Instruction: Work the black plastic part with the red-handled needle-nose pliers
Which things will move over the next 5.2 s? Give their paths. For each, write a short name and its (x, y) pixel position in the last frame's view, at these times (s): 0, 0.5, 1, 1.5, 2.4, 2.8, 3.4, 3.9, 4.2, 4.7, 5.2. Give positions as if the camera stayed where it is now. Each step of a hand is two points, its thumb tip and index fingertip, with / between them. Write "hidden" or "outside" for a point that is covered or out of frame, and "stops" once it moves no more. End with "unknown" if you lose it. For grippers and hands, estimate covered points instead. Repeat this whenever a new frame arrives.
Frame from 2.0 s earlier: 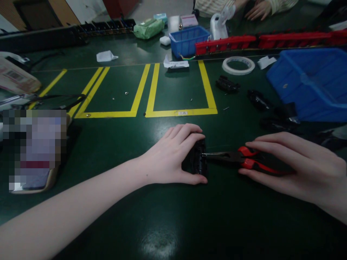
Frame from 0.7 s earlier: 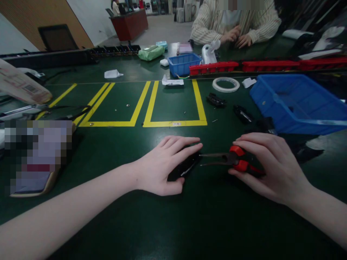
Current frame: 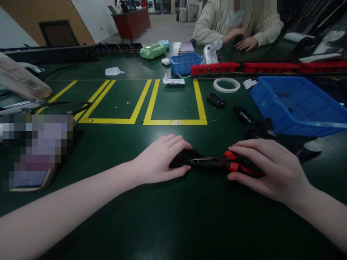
red-handled needle-nose pliers: (225, 162) (226, 162) (225, 163) (225, 162) (229, 160) (230, 172) (265, 212) (234, 212) (234, 220) (222, 214) (222, 214)
black plastic part: (186, 159) (188, 161) (188, 161) (189, 161) (186, 166) (188, 169) stops
black plastic part: (306, 154) (306, 154) (306, 154) (306, 154) (306, 154) (306, 154) (306, 154) (306, 154) (306, 154) (302, 153) (297, 152)
left hand: (189, 168)/(191, 154) (191, 171)/(193, 155) (192, 170)/(193, 155) (193, 171)/(193, 155) (193, 184)/(195, 153) (209, 175)/(211, 179) unknown
right hand: (229, 172)/(231, 151) (230, 169)/(230, 151) (230, 170)/(229, 153) (234, 167)/(230, 155) (235, 169)/(234, 153) (237, 189)/(241, 163) (324, 259)/(290, 166) (265, 248)/(242, 183) (271, 226)/(249, 187) (277, 148)/(268, 137) (284, 147)/(277, 146)

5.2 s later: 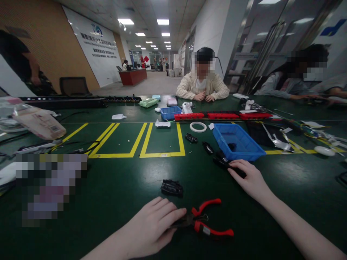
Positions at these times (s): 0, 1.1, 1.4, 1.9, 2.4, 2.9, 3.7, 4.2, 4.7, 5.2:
black plastic part: (237, 172) (221, 172) (214, 179) (214, 181) (214, 181) (214, 181) (212, 178) (217, 180) (215, 177) (211, 174)
left hand: (171, 229)/(188, 214) (169, 227)/(185, 217) (169, 229)/(185, 217) (170, 227)/(186, 215) (170, 227)/(186, 214) (173, 233)/(186, 216) (210, 181)/(211, 172) (216, 190)/(218, 173) (217, 191)/(218, 172) (210, 187)/(214, 168)
right hand: (229, 169)/(228, 168) (231, 179)/(224, 176) (227, 185)/(221, 181) (216, 168)/(211, 169) (213, 168)/(214, 170) (218, 170)/(217, 169) (215, 174)/(212, 174) (216, 177)/(213, 178) (214, 179)/(211, 182) (205, 179)/(203, 171)

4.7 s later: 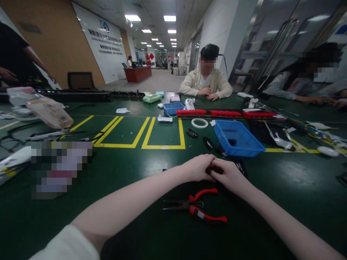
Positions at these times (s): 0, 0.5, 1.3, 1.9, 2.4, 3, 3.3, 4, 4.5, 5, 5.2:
red-handled needle-nose pliers: (189, 205) (189, 205) (189, 205) (189, 205) (189, 205) (189, 205) (189, 205) (196, 188) (197, 179) stops
black plastic part: (213, 170) (209, 166) (224, 155) (235, 160) (236, 161) (241, 166) (240, 169) (243, 169) stops
left hand: (215, 183)/(217, 165) (208, 179)/(213, 161) (151, 166)/(156, 159) (152, 169)/(159, 164) (152, 169)/(158, 164) (152, 168)/(158, 164) (166, 183)/(172, 165) (174, 181)/(177, 170) (177, 186)/(177, 175) stops
right hand: (212, 172)/(208, 173) (203, 171)/(202, 164) (220, 158)/(218, 159) (219, 159)/(223, 156) (219, 158)/(222, 159) (224, 162)/(225, 158) (217, 175)/(214, 164) (204, 202)/(197, 180) (208, 190)/(201, 170) (206, 193)/(198, 173) (206, 195)/(201, 177)

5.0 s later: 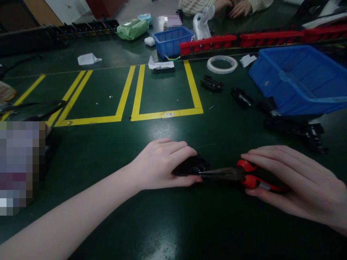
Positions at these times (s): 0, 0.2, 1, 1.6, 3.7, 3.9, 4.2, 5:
red-handled needle-nose pliers: (242, 174) (240, 173) (252, 175) hidden hidden hidden (239, 157) (184, 103)
black plastic part: (192, 167) (191, 166) (191, 165) (185, 174) (185, 174) (185, 174) (193, 166) (172, 143)
left hand: (200, 180)/(195, 159) (201, 180)/(195, 160) (197, 176)/(196, 157) (265, 253)/(263, 195) (237, 254)/(248, 189) (203, 189)/(203, 144) (203, 180)/(201, 150) (178, 149)/(178, 135)
right hand: (250, 186)/(240, 158) (249, 187)/(240, 160) (249, 183)/(251, 157) (310, 233)/(278, 183) unknown

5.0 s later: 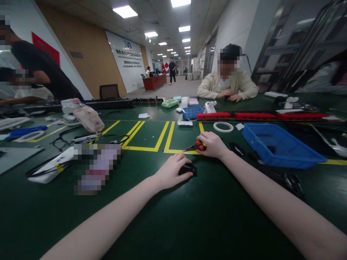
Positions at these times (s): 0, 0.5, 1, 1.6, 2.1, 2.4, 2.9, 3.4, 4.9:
red-handled needle-nose pliers: (197, 147) (198, 150) (202, 161) (202, 163) (201, 164) (202, 165) (202, 164) (203, 165) (213, 171)
left hand: (192, 174)/(193, 165) (185, 175)/(194, 166) (192, 183)/(185, 154) (191, 182)/(189, 159) (192, 186)/(191, 162) (193, 186)/(191, 162) (193, 186)/(191, 162) (192, 186)/(191, 161) (186, 179)/(190, 173)
right hand: (194, 147)/(194, 139) (201, 146)/(196, 146) (206, 155)/(201, 155) (204, 154)/(203, 158) (202, 155)/(203, 159) (202, 155)/(204, 160) (203, 154)/(205, 159) (203, 155)/(205, 159) (216, 176)/(211, 160)

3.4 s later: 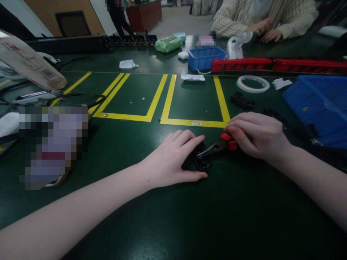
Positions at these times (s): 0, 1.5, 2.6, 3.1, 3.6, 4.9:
red-handled needle-nose pliers: (223, 144) (237, 152) (243, 149) (247, 154) (247, 156) (241, 158)
black plastic part: (201, 157) (206, 154) (210, 159) (207, 162) (206, 162) (204, 164)
left hand: (206, 177)/(205, 139) (197, 167)/(204, 158) (213, 169)/(212, 146) (212, 171)/(205, 155) (212, 170)/(206, 155) (215, 177)/(207, 156)
right hand: (229, 130)/(227, 135) (240, 160)/(235, 136) (256, 144)/(248, 135) (260, 145)/(251, 138) (261, 144)/(251, 140) (252, 152)/(245, 146)

